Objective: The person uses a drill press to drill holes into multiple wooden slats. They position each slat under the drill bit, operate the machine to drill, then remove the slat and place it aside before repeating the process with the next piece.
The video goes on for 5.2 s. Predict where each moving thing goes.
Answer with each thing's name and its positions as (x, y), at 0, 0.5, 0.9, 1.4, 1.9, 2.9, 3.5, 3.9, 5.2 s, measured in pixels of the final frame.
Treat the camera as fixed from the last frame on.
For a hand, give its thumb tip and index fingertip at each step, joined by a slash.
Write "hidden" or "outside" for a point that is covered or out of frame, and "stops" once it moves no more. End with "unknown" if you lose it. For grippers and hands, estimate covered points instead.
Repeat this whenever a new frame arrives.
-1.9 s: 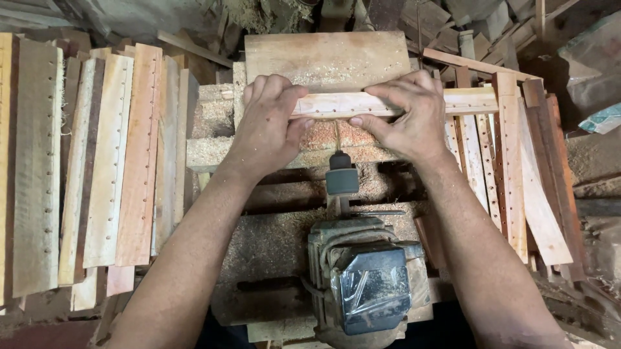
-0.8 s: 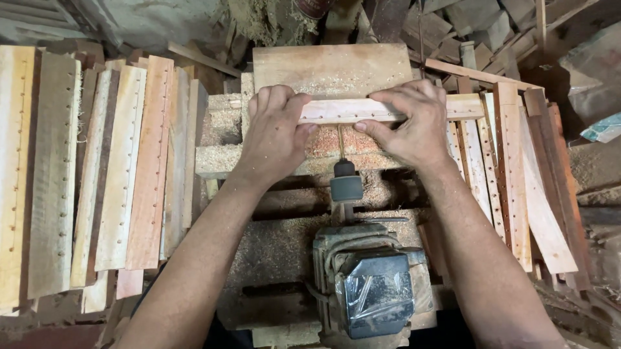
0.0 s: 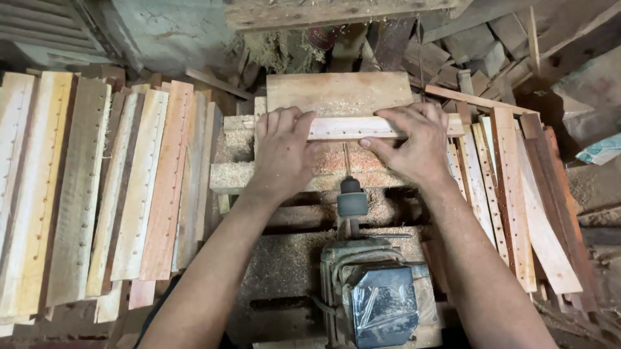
pale wooden slat with a row of holes: (358, 127) (360, 130) (360, 129) (361, 131) (360, 133) (349, 130) (349, 138) (335, 128) (319, 131)
left hand: (319, 146)/(313, 119) (323, 145)/(314, 122) (323, 144)/(314, 122) (323, 143)/(314, 124) (324, 147)/(314, 126) (323, 147)/(312, 124) (323, 151)/(312, 132) (322, 143)/(312, 120) (325, 146)/(315, 121)

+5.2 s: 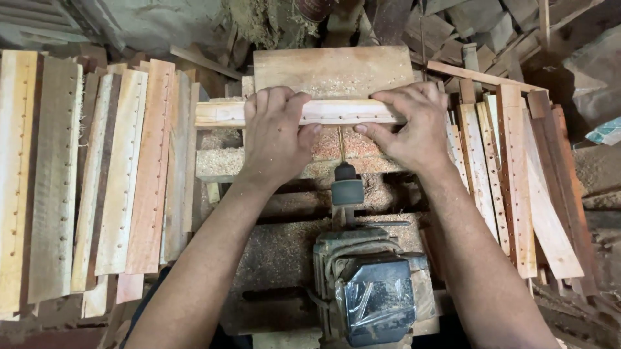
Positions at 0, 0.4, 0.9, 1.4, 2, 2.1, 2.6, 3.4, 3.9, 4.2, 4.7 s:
pale wooden slat with a row of holes: (310, 112) (309, 114) (306, 108) (293, 111) (291, 118) (290, 120) (275, 112) (272, 116) (264, 112) (255, 112) (254, 115)

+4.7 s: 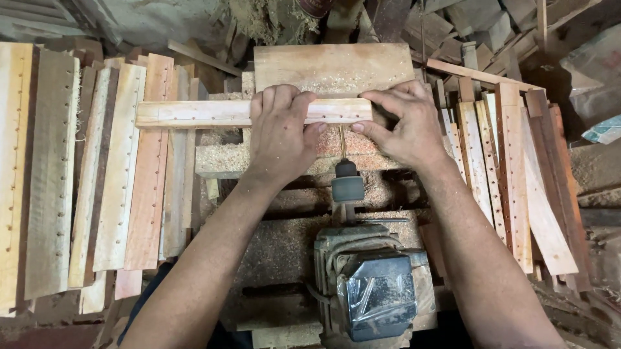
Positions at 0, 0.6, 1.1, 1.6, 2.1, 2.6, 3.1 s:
pale wooden slat with a row of holes: (254, 112) (253, 117) (239, 112) (236, 114) (236, 115) (252, 108) (396, 72)
left hand: (322, 127)/(312, 101) (322, 132)/(313, 108) (323, 126)/(315, 98) (320, 127)/(313, 101) (318, 131)/(313, 106) (285, 126)/(283, 94) (430, 129)/(441, 81)
right hand: (357, 126)/(365, 99) (358, 131)/(364, 102) (355, 123)/(355, 96) (352, 124)/(353, 99) (354, 131)/(354, 106) (362, 118)/(370, 78) (427, 143)/(452, 112)

